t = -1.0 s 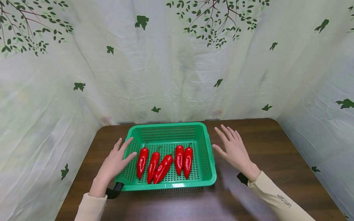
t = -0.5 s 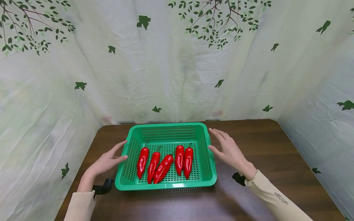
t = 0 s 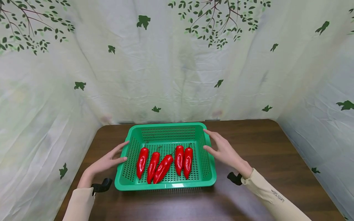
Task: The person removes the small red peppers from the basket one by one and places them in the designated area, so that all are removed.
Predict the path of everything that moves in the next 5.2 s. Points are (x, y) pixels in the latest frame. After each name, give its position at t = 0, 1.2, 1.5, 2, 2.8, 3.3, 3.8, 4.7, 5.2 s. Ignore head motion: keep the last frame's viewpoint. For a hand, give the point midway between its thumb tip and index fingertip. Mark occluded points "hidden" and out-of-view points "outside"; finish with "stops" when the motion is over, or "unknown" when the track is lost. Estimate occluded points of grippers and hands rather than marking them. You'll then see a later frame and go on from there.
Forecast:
small red pepper: (188, 162) (188, 162) (188, 162) (188, 162) (188, 162) (188, 162) (187, 162) (184, 155) (184, 153)
right hand: (199, 139) (183, 139) (181, 140) (180, 140) (180, 144) (178, 150) (178, 153) (176, 147) (177, 143)

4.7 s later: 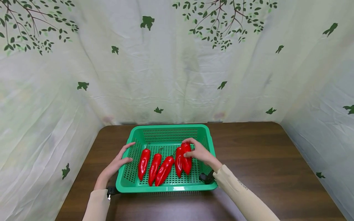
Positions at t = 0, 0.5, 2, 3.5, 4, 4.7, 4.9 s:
small red pepper: (186, 158) (187, 155) (203, 150) (218, 148) (223, 147) (230, 148) (231, 148)
right hand: (178, 149) (179, 145) (196, 139) (213, 136) (217, 137) (224, 138) (225, 138)

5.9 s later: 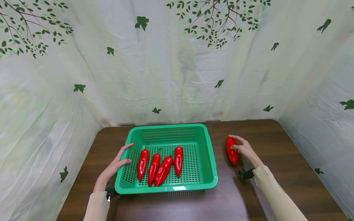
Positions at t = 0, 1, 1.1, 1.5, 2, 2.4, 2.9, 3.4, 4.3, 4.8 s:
right hand: (225, 141) (221, 144) (221, 144) (223, 143) (226, 142) (226, 140) (220, 135) (212, 133) (198, 133) (190, 135)

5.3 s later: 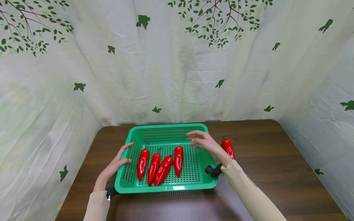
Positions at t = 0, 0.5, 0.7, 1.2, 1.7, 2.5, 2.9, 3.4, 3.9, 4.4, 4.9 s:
small red pepper: (179, 161) (179, 161) (179, 161) (179, 161) (179, 161) (178, 161) (178, 161) (178, 160) (177, 157) (176, 155) (178, 153)
right hand: (184, 137) (178, 140) (177, 141) (174, 144) (173, 147) (170, 150) (169, 151) (169, 149) (168, 147) (168, 145) (169, 143)

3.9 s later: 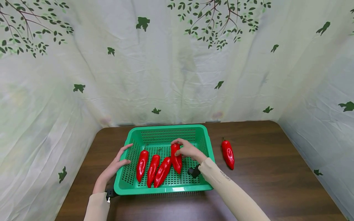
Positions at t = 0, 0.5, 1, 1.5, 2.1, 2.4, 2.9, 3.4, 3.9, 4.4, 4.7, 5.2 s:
small red pepper: (176, 158) (176, 156) (177, 154) (181, 153) (187, 151) (189, 150) (194, 148) (198, 147) (203, 146) (209, 146) (213, 147) (218, 147)
right hand: (168, 148) (168, 146) (169, 144) (173, 143) (179, 140) (182, 139) (186, 136) (191, 136) (196, 135) (203, 135) (206, 136) (212, 135)

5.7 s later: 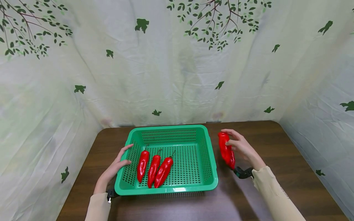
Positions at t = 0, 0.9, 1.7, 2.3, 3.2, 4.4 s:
small red pepper: (225, 147) (236, 151) (240, 153) (239, 153) (236, 154) (237, 155)
right hand: (219, 136) (230, 140) (232, 142) (233, 142) (230, 144) (235, 140)

